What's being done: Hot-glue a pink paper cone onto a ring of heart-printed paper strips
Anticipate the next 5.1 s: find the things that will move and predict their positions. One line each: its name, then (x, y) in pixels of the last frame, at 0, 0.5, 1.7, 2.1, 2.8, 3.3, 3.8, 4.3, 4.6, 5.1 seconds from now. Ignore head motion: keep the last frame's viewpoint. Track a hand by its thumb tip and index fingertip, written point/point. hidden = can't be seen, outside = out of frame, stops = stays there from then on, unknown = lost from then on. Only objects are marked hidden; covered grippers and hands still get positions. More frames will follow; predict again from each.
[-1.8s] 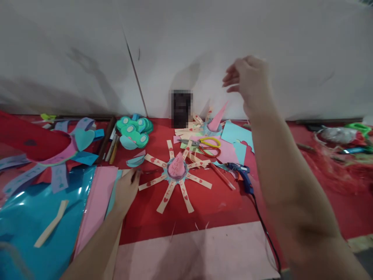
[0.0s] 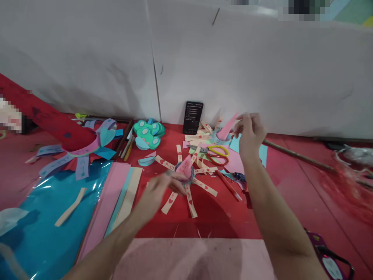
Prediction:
blue hot glue gun: (241, 180) (241, 180) (241, 180) (241, 180) (241, 180) (241, 180) (241, 180) (250, 184) (250, 183) (265, 180)
left hand: (170, 174)/(185, 184) (139, 164)/(146, 170) (140, 164)/(146, 173) (140, 164)/(146, 173) (140, 164)/(145, 174) (141, 164)/(146, 172) (142, 164)/(148, 171) (143, 164)/(149, 168) stops
right hand: (249, 112)/(240, 122) (208, 123)/(209, 123) (199, 111)/(195, 115) (195, 116)/(194, 115) (194, 123)/(195, 120) (195, 120)/(194, 121) (210, 148)/(209, 142) (257, 205)/(257, 201) (253, 196)/(255, 198) (266, 194)/(268, 198)

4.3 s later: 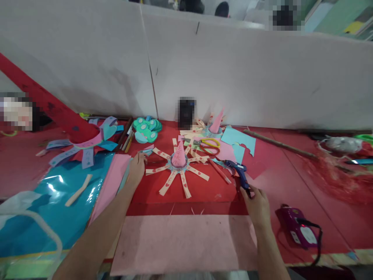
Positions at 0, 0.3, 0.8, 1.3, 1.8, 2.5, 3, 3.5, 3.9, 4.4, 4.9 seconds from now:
blue hot glue gun: (240, 171) (241, 172) (252, 168) stops
left hand: (141, 153)/(147, 158) (143, 153)/(149, 158) (143, 153)/(149, 158) (153, 155)/(155, 155) (174, 153)/(175, 143) (182, 164)/(178, 147) (175, 166)/(175, 166) (177, 169)/(175, 170) stops
right hand: (243, 186)/(245, 185) (240, 179)/(243, 183) (252, 178)/(255, 183) (231, 166)/(231, 166) (193, 167)/(191, 166) (194, 165)/(192, 164) (188, 168)/(185, 167) (186, 169)/(183, 168) stops

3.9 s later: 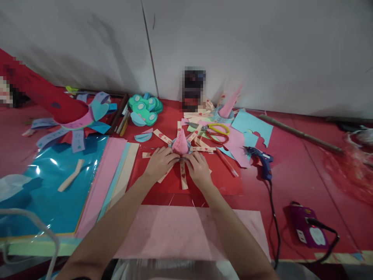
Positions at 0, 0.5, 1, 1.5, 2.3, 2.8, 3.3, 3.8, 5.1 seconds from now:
pink paper cone with ring of heart-printed strips: (181, 146) (181, 146) (181, 146) (181, 146) (181, 146) (181, 146) (181, 146) (181, 146) (186, 137)
left hand: (179, 158)/(177, 158) (178, 157)/(177, 158) (177, 158)/(176, 159) (178, 158)/(175, 159) (177, 157)/(174, 158) (177, 156)/(174, 158) (175, 155)/(174, 157) (173, 150)/(171, 146) (185, 148)/(195, 145)
right hand: (187, 159)/(182, 157) (186, 160)/(183, 157) (187, 160)/(182, 158) (187, 160)/(183, 157) (187, 160)/(183, 157) (187, 159)/(182, 157) (187, 160)/(182, 156) (188, 160)/(183, 156) (201, 153)/(198, 150)

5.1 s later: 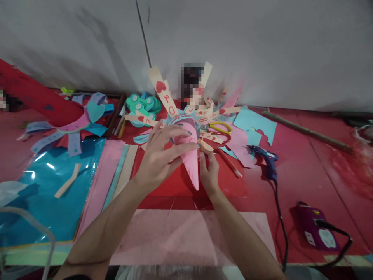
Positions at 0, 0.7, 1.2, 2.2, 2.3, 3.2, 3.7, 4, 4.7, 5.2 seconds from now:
pink paper cone with ring of heart-printed strips: (186, 138) (168, 137) (180, 150) (182, 152) (181, 152) (180, 154) (180, 155) (180, 157) (183, 156) (186, 147)
left hand: (185, 150)/(196, 147) (165, 131)/(159, 121) (183, 143)/(179, 132) (169, 150)/(171, 146) (168, 147)/(169, 147) (168, 146)/(171, 149) (170, 142)/(168, 145) (172, 145)/(169, 150) (174, 142)/(171, 147) (168, 135)/(172, 135)
right hand: (202, 154)/(199, 150) (208, 153)/(204, 151) (196, 156)/(196, 157) (196, 158)/(194, 158) (196, 158)/(194, 158) (195, 158)/(194, 157) (196, 159)/(194, 158) (196, 159)/(194, 158) (204, 154)/(203, 151) (212, 152)/(212, 147)

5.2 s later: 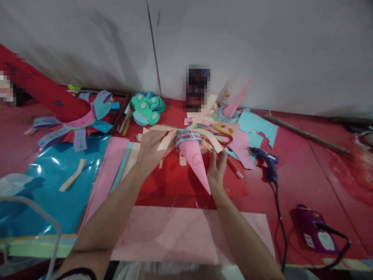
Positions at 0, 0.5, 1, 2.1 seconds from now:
left hand: (173, 133)/(177, 134) (174, 134)/(173, 137) (174, 133)/(174, 137) (167, 127)/(172, 124)
right hand: (215, 152)/(214, 147) (211, 154)/(205, 149) (201, 151)/(197, 152) unknown

